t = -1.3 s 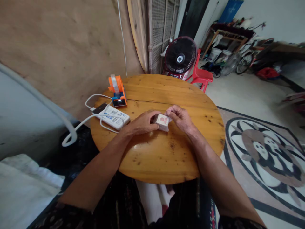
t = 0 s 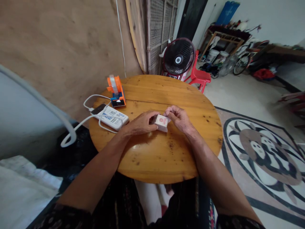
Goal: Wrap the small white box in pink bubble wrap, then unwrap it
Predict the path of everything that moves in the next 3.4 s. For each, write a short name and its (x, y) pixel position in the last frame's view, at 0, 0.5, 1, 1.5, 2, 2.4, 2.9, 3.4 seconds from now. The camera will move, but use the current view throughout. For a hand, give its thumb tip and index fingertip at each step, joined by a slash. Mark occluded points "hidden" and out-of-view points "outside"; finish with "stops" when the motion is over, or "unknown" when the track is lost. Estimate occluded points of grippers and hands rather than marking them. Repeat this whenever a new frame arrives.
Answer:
pink bubble wrap: (163, 123) (164, 123) (164, 123) (165, 120) (165, 119) (166, 119) stops
left hand: (156, 127)/(163, 118) (160, 126)/(163, 117) (160, 127)/(164, 115) (161, 130)/(163, 110) (162, 131)/(164, 109) (165, 133)/(167, 114) (162, 133)/(167, 113) (161, 134)/(167, 115)
right hand: (165, 112)/(166, 116) (166, 112)/(166, 116) (166, 111)/(168, 114) (170, 107)/(171, 111) (173, 106)/(172, 109) (175, 104)/(175, 108) (177, 104)/(177, 107) (179, 102)/(179, 106)

